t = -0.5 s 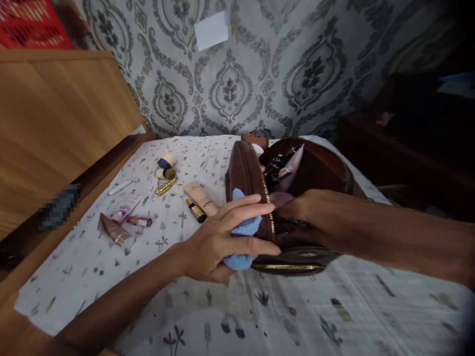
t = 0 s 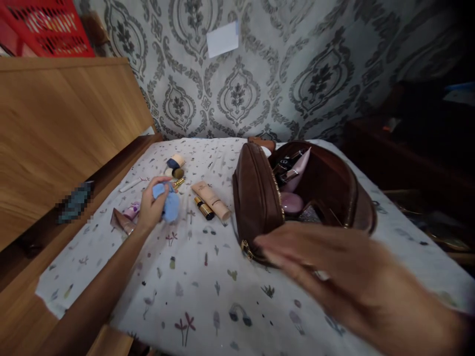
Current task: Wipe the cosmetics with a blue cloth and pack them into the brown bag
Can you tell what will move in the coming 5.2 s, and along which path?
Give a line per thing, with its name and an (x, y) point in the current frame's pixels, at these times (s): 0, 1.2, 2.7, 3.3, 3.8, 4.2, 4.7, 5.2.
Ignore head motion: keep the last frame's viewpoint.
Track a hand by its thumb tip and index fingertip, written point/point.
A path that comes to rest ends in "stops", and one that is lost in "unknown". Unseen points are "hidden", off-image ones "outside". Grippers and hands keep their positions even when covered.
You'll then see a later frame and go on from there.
blue cloth: (167, 202) (191, 230) (189, 225) (180, 236) (190, 250) (203, 244) (261, 249) (259, 249)
foundation bottle with gold and black cap: (204, 208) (197, 228) (206, 226) (196, 244) (215, 243) (251, 259) (313, 198) (263, 198)
left hand: (172, 184)/(172, 179) (195, 225)/(203, 220) (196, 216)/(196, 221) (188, 223)/(193, 218) (202, 226)/(206, 230) (225, 215)/(225, 226) (257, 235)/(289, 219) (254, 233)/(288, 219)
right hand: (271, 250)/(260, 258) (206, 227)/(200, 227) (205, 223)/(203, 221) (184, 255)/(192, 249) (198, 260)/(209, 245) (286, 274)/(285, 264) (344, 200)/(326, 196) (279, 203)/(269, 204)

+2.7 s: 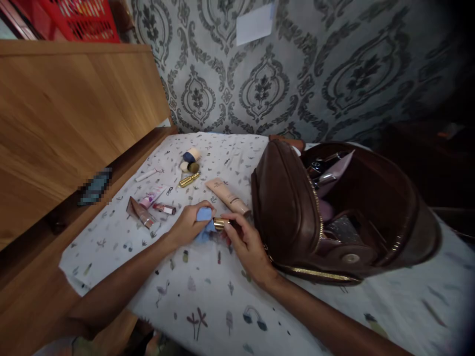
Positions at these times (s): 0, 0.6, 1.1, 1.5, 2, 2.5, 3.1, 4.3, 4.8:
blue cloth: (206, 222) (199, 232) (210, 248) (229, 246) (293, 259) (291, 259) (292, 258) (296, 260) (293, 216)
foundation bottle with gold and black cap: (221, 224) (213, 243) (240, 247) (315, 283) (380, 212) (299, 202) hidden hidden hidden
left hand: (214, 214)/(212, 218) (208, 221)/(212, 216) (225, 226)/(225, 229) (255, 217)/(251, 228) (287, 242)/(329, 230) (283, 240)/(327, 230) (286, 241)/(326, 231) (298, 247)/(324, 228) (298, 208)/(335, 196)
right hand: (224, 222)/(220, 219) (202, 252)/(209, 247) (223, 261)/(232, 246) (346, 298)/(345, 286) (410, 217)/(386, 209) (312, 210)/(300, 210) (308, 206)/(288, 206) (312, 205)/(305, 211) (326, 202)/(336, 210)

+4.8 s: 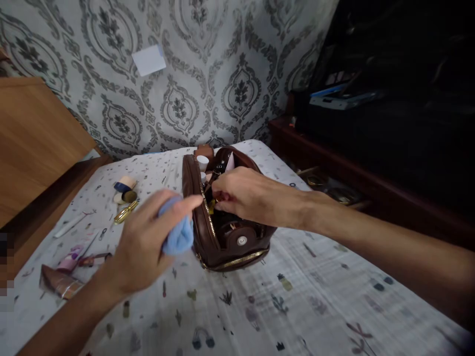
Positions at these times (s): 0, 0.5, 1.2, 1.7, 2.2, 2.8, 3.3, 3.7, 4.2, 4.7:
blue cloth: (177, 229) (208, 188) (202, 185) (187, 183) (168, 207) (145, 227) (127, 248) (123, 227) (131, 221) (143, 259)
pair of gold mascara tubes: (125, 212) (125, 212) (125, 212) (125, 212) (125, 212) (125, 212) (125, 212) (125, 212) (133, 210) (150, 239)
left hand: (182, 220)/(204, 200) (201, 184)/(215, 190) (198, 183)/(214, 186) (187, 181)/(211, 177) (164, 204)/(191, 194) (144, 224)/(162, 204) (119, 251)/(137, 227) (118, 225)/(125, 211) (122, 224)/(127, 211) (141, 261)/(146, 246)
right hand: (218, 201)/(224, 205) (226, 209)/(227, 215) (220, 211)/(208, 210) (222, 209)/(213, 215) (224, 209)/(213, 216) (227, 197)/(244, 217) (186, 323)/(190, 337) (150, 284)/(142, 281) (148, 273)/(152, 270) (147, 253)/(151, 246)

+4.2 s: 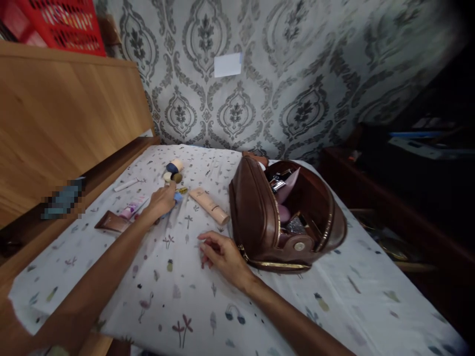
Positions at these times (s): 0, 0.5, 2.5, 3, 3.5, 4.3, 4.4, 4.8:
blue cloth: (177, 198) (194, 232) (189, 244) (182, 240) (183, 239) (191, 252) (191, 252) (184, 248)
pair of gold mascara tubes: (182, 190) (204, 218) (196, 253) (196, 235) (197, 238) (205, 235) stops
left hand: (171, 198)/(175, 189) (192, 233)/(199, 222) (194, 241)/(195, 237) (191, 232)/(193, 230) (192, 228)/(200, 219) (191, 251)/(204, 241) (193, 249)/(203, 244) (200, 236)/(202, 238)
right hand: (198, 245)/(196, 244) (203, 228)/(197, 225) (195, 251)/(197, 246) (193, 242)/(196, 238) (196, 236)/(194, 241) (201, 232)/(206, 242) stops

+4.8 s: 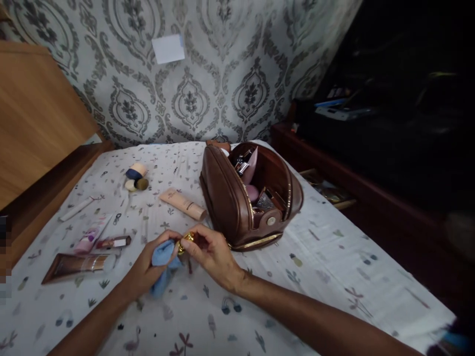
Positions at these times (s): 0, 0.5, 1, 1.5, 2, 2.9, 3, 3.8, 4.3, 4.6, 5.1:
blue cloth: (164, 262) (161, 265) (156, 265) (215, 254) (243, 243) (236, 243) (238, 243) (237, 247) (208, 276) (177, 252) (91, 211)
pair of gold mascara tubes: (184, 243) (185, 244) (185, 253) (308, 239) (292, 183) hidden hidden (251, 193) hidden hidden hidden
slim white cosmetic tube: (76, 209) (76, 209) (76, 209) (76, 209) (76, 209) (76, 209) (76, 209) (76, 209) (76, 209) (76, 209) (88, 203)
left hand: (178, 243)/(182, 243) (177, 235)/(180, 238) (174, 236)/(169, 236) (223, 233)/(229, 216) (232, 236)/(267, 214) (226, 235)/(256, 214) (232, 238)/(258, 214) (220, 233)/(255, 215) (204, 260)/(219, 244) (162, 249)/(183, 229) (93, 204)/(89, 198)
right hand: (180, 241)/(184, 246) (183, 242)/(183, 244) (183, 253)/(178, 248) (316, 244)/(304, 230) (286, 182)/(282, 180) (241, 192)/(227, 189) (239, 190)/(225, 186) (258, 169)/(255, 182) (241, 278)/(247, 290) (201, 267)/(199, 274) (188, 254)/(185, 258)

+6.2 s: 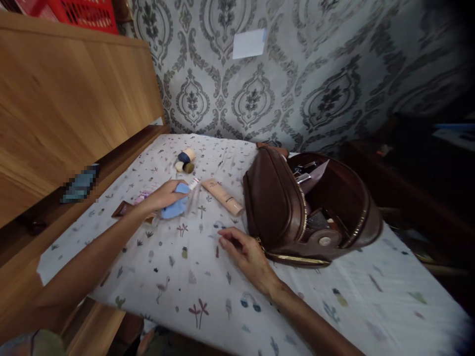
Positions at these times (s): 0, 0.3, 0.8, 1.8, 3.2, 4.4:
blue cloth: (176, 203) (198, 225) (215, 248) (194, 222) (205, 241) (299, 247)
slim white cosmetic tube: (192, 185) (214, 224) (224, 235) (214, 238) (212, 218) hidden
left hand: (191, 193)/(187, 194) (201, 222)/(205, 226) (213, 244)/(230, 220) (201, 201)/(200, 208) (221, 241)/(217, 221) (277, 229)/(328, 226)
right hand: (221, 238)/(217, 238) (220, 227)/(217, 222) (219, 235)/(219, 237) (216, 249)/(217, 248) (224, 253)/(228, 238) unknown

